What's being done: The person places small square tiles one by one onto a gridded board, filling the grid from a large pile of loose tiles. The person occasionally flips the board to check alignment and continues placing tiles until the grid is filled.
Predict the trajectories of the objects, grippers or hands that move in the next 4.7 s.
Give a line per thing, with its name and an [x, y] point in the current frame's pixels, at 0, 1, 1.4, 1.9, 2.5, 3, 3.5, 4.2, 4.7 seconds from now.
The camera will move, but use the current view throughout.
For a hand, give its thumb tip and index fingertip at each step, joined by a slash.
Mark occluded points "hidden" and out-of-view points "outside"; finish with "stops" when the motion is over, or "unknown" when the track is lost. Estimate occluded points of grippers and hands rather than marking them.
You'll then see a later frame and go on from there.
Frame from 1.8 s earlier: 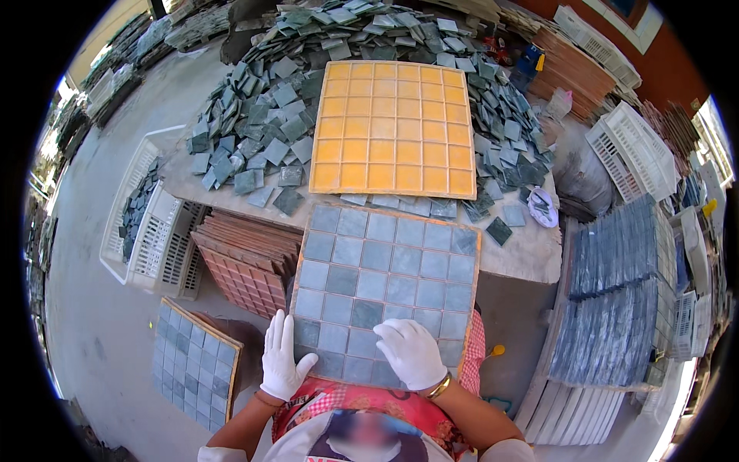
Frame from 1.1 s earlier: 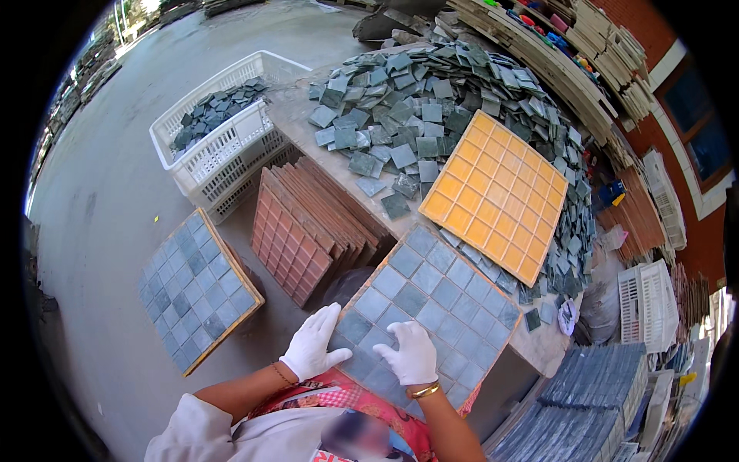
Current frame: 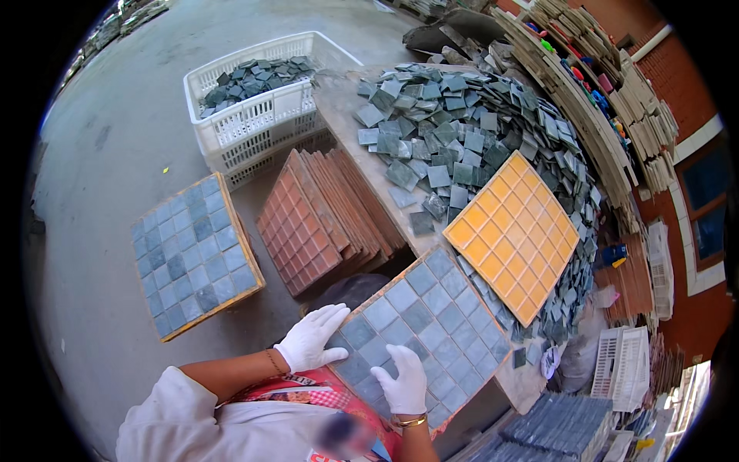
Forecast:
grid board filled with blue-gray tiles: [416, 337] [428, 349] [427, 347] [417, 344] [405, 340] [212, 263] [188, 256] [196, 259] [196, 255]
left hand: [345, 352]/[346, 310] [394, 444]/[430, 435] [378, 359]/[404, 332] [363, 310]/[350, 300] [344, 308]/[344, 312] [156, 291]/[168, 290] [154, 294]/[159, 303] [162, 293]/[159, 299] [166, 291]/[151, 292]
right hand: [376, 370]/[393, 347] [456, 424]/[468, 420] [435, 432]/[446, 428] [435, 405]/[431, 410] [450, 412]/[448, 412] [302, 283]/[303, 275] [256, 258]/[262, 253] [310, 283]/[306, 272] [280, 293]/[281, 280]

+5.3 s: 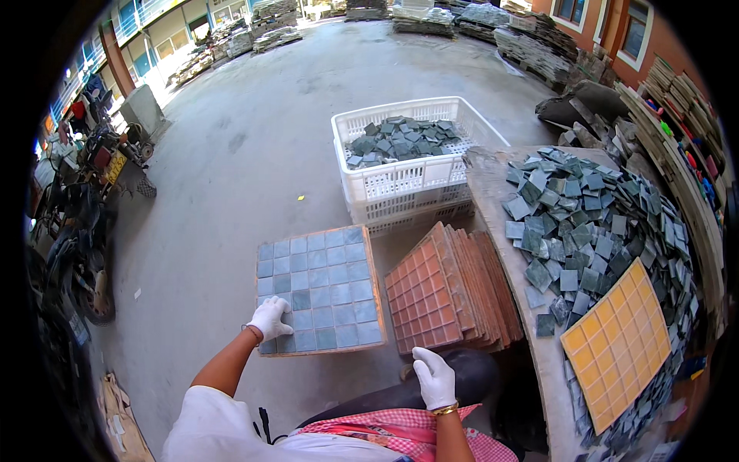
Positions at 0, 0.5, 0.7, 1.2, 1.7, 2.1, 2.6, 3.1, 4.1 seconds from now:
dark gray-green square tile: [284, 320] [287, 305] [343, 331] [487, 429] outside outside outside [502, 456] [463, 414]
light gray-green square tile: [591, 460] [591, 460] [591, 460] [591, 460] [591, 460] [591, 459] outside [562, 453] [419, 425]
left hand: [289, 328]/[286, 311] [287, 296]/[295, 292] [336, 314]/[344, 312] [418, 365]/[435, 398] [443, 392]/[452, 419] [447, 397]/[456, 418] [446, 397]/[450, 419] [444, 387]/[460, 409] [423, 380]/[444, 414]
right hand: [414, 362]/[417, 350] [412, 361]/[415, 349] [414, 367]/[416, 355] [537, 435]/[545, 427] outside [576, 454]/[584, 458] outside/[589, 455] [546, 445]/[527, 431] [464, 410]/[466, 412]

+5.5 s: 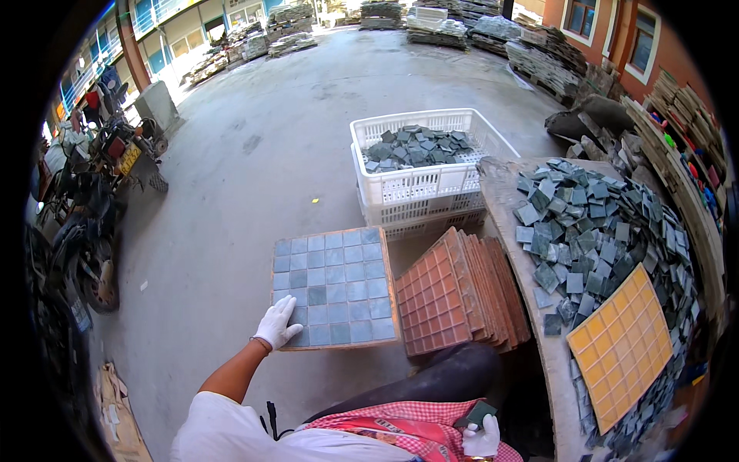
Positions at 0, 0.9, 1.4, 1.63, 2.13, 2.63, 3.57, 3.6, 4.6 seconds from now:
empty yellow grid board: [622, 346] [622, 346] [622, 346] [622, 346] [611, 343] [619, 340] [326, 278] [319, 277] [410, 241]
dark gray-green square tile: [480, 415] [471, 410] [528, 359] hidden hidden hidden hidden hidden hidden
pile of loose square tiles: [600, 243] [600, 243] [600, 243] [600, 243] [600, 243] [600, 243] [600, 243] [600, 243] [605, 278]
left hand: [302, 328]/[294, 301] [404, 376]/[403, 344] [433, 398]/[438, 362] [431, 393]/[440, 359] [448, 395]/[455, 361] [468, 402]/[472, 367] [300, 311]/[305, 304] [300, 310]/[305, 304] [629, 172]/[624, 170]
right hand: [491, 417]/[491, 414] [481, 412]/[480, 409] [537, 364]/[537, 358] [593, 343]/[598, 332] [616, 396]/[621, 401] [626, 388]/[617, 380] [514, 431]/[514, 421] [522, 436]/[521, 425] [694, 260]/[695, 256]

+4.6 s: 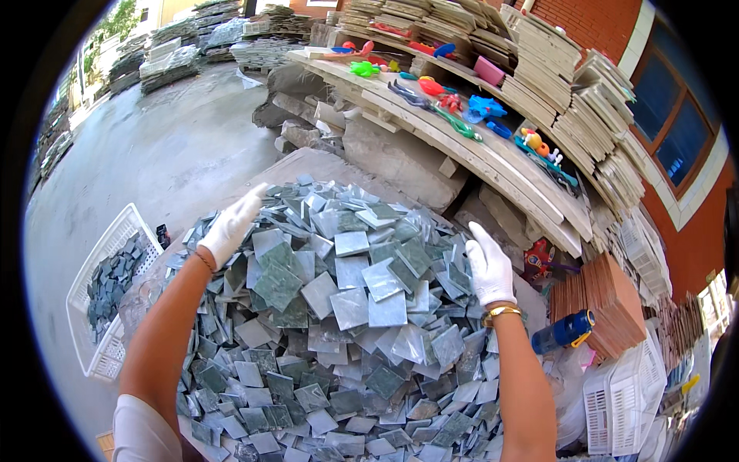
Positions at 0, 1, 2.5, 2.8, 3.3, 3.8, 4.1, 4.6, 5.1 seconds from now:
pile of loose square tiles: [341, 318] [329, 291] [329, 326] [340, 321] [351, 319] [358, 323] [365, 329] [377, 335] [384, 360]
left hand: [255, 204]/[264, 192] [260, 212]/[265, 202] [324, 440]/[328, 400] [307, 439]/[315, 429] [439, 251]/[431, 236] [449, 288]/[451, 283] [436, 330]/[439, 327] [404, 407]/[420, 400] [402, 443]/[426, 436]
right hand: [473, 251]/[475, 236] [424, 214]/[422, 205] [350, 404]/[361, 383] [407, 438]/[404, 404] [480, 290]/[486, 279] [481, 302]/[477, 294] [464, 337]/[459, 334] [430, 406]/[439, 390] [431, 459]/[441, 435]

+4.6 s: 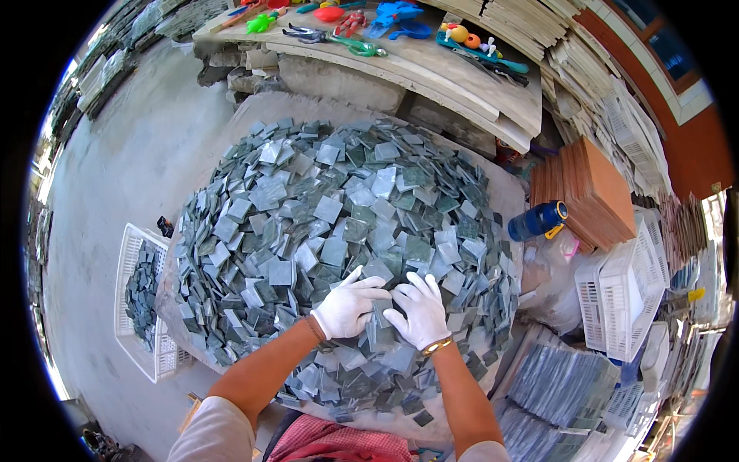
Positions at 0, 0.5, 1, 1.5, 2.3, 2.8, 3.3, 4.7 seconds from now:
pile of loose square tiles: [346, 248] [356, 265] [360, 256] [348, 257] [359, 262] [357, 272] [339, 279] [339, 279]
left hand: [366, 314]/[379, 306] [375, 344]/[394, 336] [383, 353]/[395, 340] [348, 242]/[334, 214] [378, 300]/[374, 284] [402, 349]/[412, 329] [307, 451]/[311, 443] [300, 436]/[297, 428]
right hand: [386, 311]/[395, 294] [401, 356]/[407, 334] [390, 383]/[397, 361] [476, 233]/[489, 230] [429, 294]/[426, 278] [419, 371]/[434, 341] outside/[340, 453] [341, 418]/[348, 412]

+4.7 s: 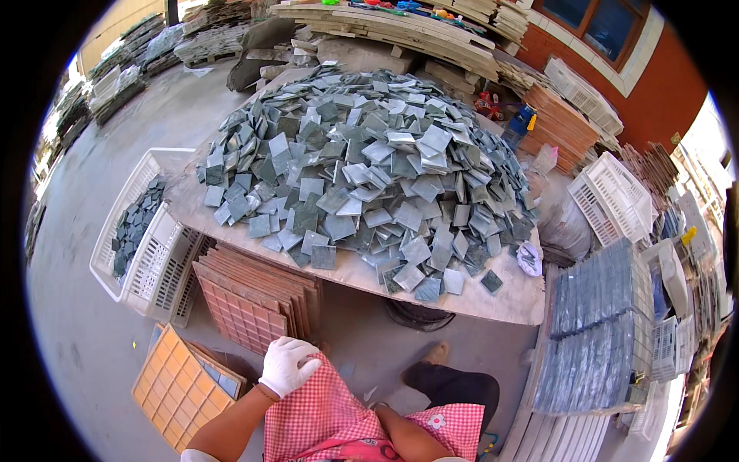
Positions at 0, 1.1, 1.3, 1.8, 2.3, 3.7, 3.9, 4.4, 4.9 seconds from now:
left hand: [320, 364]/[317, 351] [280, 352]/[284, 342] [279, 352]/[283, 342] [282, 352]/[284, 343] [292, 354]/[293, 345] [308, 343]/[306, 341] [328, 352]/[324, 350] [350, 333]/[344, 334] [352, 309]/[348, 305]
right hand: [363, 403]/[369, 399] [297, 368]/[297, 367] [291, 353]/[293, 353] [310, 363]/[312, 364] [314, 365]/[314, 365] [384, 300]/[388, 283] [360, 391]/[369, 387] [362, 358]/[368, 356] [383, 350]/[386, 345]

